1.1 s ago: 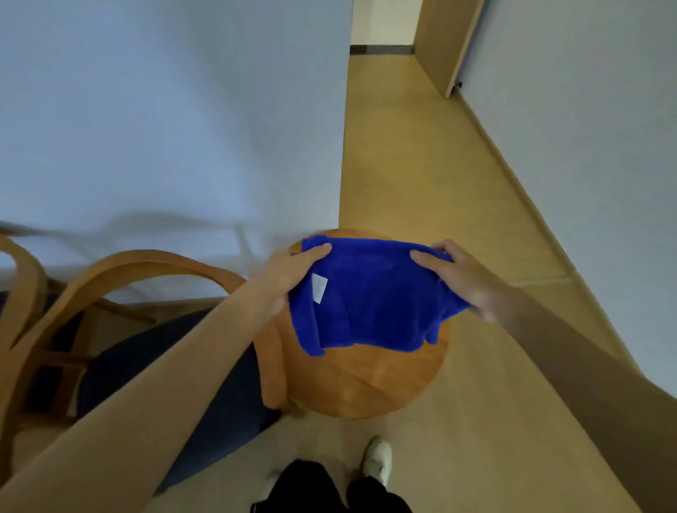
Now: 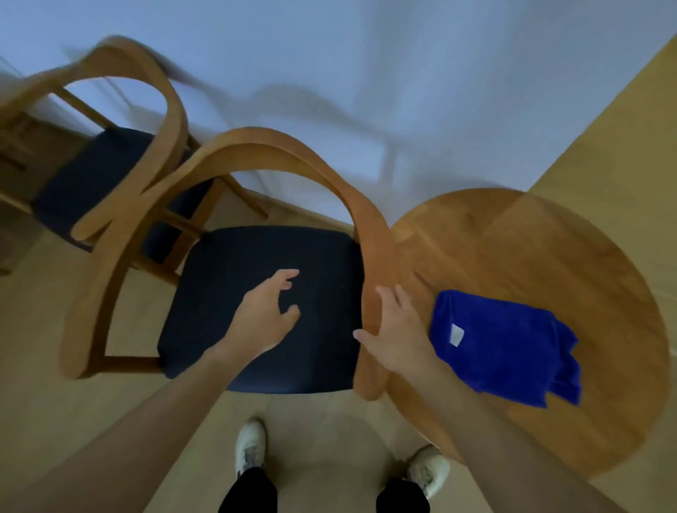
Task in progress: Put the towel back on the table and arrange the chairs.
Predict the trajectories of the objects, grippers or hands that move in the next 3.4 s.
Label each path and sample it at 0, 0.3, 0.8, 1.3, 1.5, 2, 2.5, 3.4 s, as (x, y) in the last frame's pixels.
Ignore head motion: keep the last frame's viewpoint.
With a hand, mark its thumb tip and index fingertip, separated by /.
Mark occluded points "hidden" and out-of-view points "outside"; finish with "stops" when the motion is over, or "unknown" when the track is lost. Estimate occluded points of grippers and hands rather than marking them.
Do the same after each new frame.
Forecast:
wooden armchair with black seat: (264, 280) (264, 280) (267, 281) (284, 248) (287, 241) (279, 232) stops
wooden armchair with black seat: (106, 175) (106, 175) (106, 175) (106, 175) (106, 175) (106, 175) (106, 175) (67, 158)
left hand: (295, 306)/(294, 268) (189, 292)/(177, 249) (117, 285)/(105, 240) (167, 210)/(169, 170) (174, 198)/(178, 158) (130, 192)/(137, 175) outside outside/(1, 119)
right hand: (356, 328)/(379, 283) (335, 321)/(354, 280) (342, 329)/(359, 277) (353, 304)/(381, 260) (352, 296)/(383, 251) (256, 263)/(274, 222) (13, 197)/(38, 154) (103, 207)/(111, 163)

